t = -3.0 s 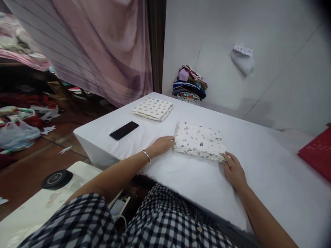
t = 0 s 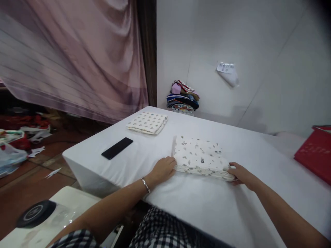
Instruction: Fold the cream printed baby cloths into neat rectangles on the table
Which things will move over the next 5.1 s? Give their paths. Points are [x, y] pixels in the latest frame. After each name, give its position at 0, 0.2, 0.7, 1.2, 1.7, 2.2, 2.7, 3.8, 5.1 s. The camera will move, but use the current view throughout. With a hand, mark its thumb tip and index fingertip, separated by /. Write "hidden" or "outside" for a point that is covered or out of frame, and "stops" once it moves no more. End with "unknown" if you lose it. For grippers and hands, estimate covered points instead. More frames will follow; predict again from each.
left hand: [173, 169]/[176, 166] [174, 170]/[176, 167] [175, 171]/[176, 169] [173, 171]/[175, 171] [173, 152]/[174, 154] [175, 139]/[177, 137] [176, 137]/[179, 135] [185, 138]/[187, 137] [184, 137]/[184, 133]
right hand: [226, 169]/[225, 166] [227, 171]/[227, 162] [190, 147]/[190, 139] [184, 146]/[186, 139] [178, 149]/[179, 142] [180, 148]/[181, 139] [178, 150]/[179, 143] [177, 149]/[176, 143] [204, 151]/[206, 146]

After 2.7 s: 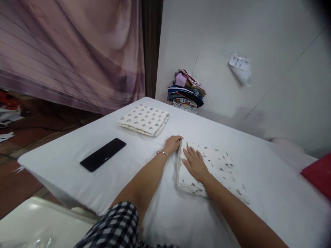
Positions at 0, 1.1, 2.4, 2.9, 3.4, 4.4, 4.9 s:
cream baby cloth with small animal print: [209, 169] [208, 169] [204, 168] [211, 172] [216, 177] stops
left hand: [180, 141]/[183, 140] [192, 145]/[193, 143] [191, 145]/[190, 139] [185, 166]/[184, 159] [179, 184]/[177, 187] [179, 186]/[177, 188] [178, 188]/[177, 186]
right hand: [183, 160]/[183, 150] [182, 160]/[181, 151] [213, 163]/[214, 156] [202, 175]/[199, 165] [188, 186]/[184, 184] [186, 183]/[183, 184] [182, 186]/[180, 184]

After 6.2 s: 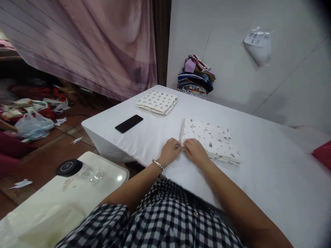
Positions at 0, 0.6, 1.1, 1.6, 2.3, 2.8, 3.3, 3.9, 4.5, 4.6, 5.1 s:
left hand: [181, 147]/[180, 148] [182, 149]/[181, 147] [183, 146]/[181, 148] [180, 145]/[180, 148] [182, 150]/[181, 147] [181, 147]/[182, 149] [184, 139]/[182, 145] [185, 140]/[182, 147] [184, 140]/[182, 146] [184, 141]/[182, 146] [185, 143]/[181, 151]
right hand: [185, 148]/[182, 147] [186, 144]/[184, 144] [187, 144]/[184, 144] [184, 148]/[183, 145] [187, 144]/[186, 143] [184, 148]/[183, 144] [185, 145]/[183, 142] [237, 148]/[234, 148] [234, 156]/[238, 162] [233, 157]/[238, 163] [237, 155]/[241, 157]

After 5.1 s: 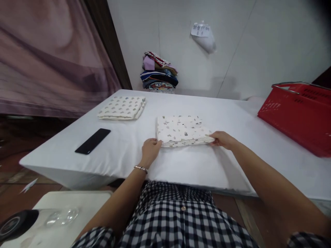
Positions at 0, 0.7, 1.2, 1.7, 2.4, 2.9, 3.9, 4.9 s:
cream baby cloth with small animal print: [183, 130] [188, 134] [187, 135] [187, 135] [185, 139] [185, 138] [187, 136] [188, 134]
left hand: [161, 141]/[160, 150] [167, 149]/[165, 155] [167, 148]/[164, 154] [180, 134]/[174, 126] [181, 132]/[175, 124] [177, 124]/[170, 119] [182, 135]/[177, 126] [169, 132]/[163, 130]
right hand: [208, 136]/[211, 137] [207, 135]/[206, 128] [191, 144]/[190, 136] [190, 143]/[189, 135] [191, 125]/[193, 119] [190, 124]/[192, 119] [181, 134]/[182, 128] [204, 130]/[207, 133]

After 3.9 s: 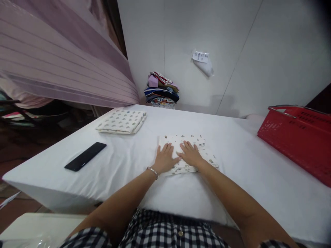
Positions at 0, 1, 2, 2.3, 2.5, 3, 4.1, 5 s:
cream baby cloth with small animal print: [186, 153] [186, 150] [192, 146] [192, 146] [191, 146] [192, 147] [196, 149] [196, 149]
left hand: [180, 154]/[175, 143] [166, 149]/[160, 146] [178, 139]/[170, 134] [184, 143]/[178, 134] [213, 167]/[214, 158] [218, 168]/[218, 166] unknown
right hand: [178, 152]/[180, 145] [203, 148]/[206, 151] [218, 151]/[218, 154] [222, 158]/[221, 159] [222, 165]/[220, 163] [224, 169]/[221, 164] unknown

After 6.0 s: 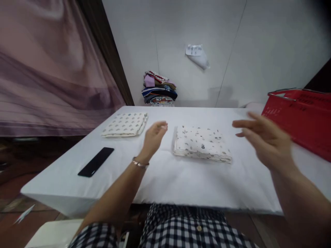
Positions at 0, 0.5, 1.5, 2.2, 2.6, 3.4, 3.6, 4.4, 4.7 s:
left hand: [165, 129]/[165, 124] [176, 141]/[174, 141] [175, 151]/[174, 151] [175, 153]/[174, 151] [175, 153]/[174, 152] [175, 154]/[175, 152] [175, 154]/[174, 152] [176, 149]/[172, 152] [175, 149]/[173, 151]

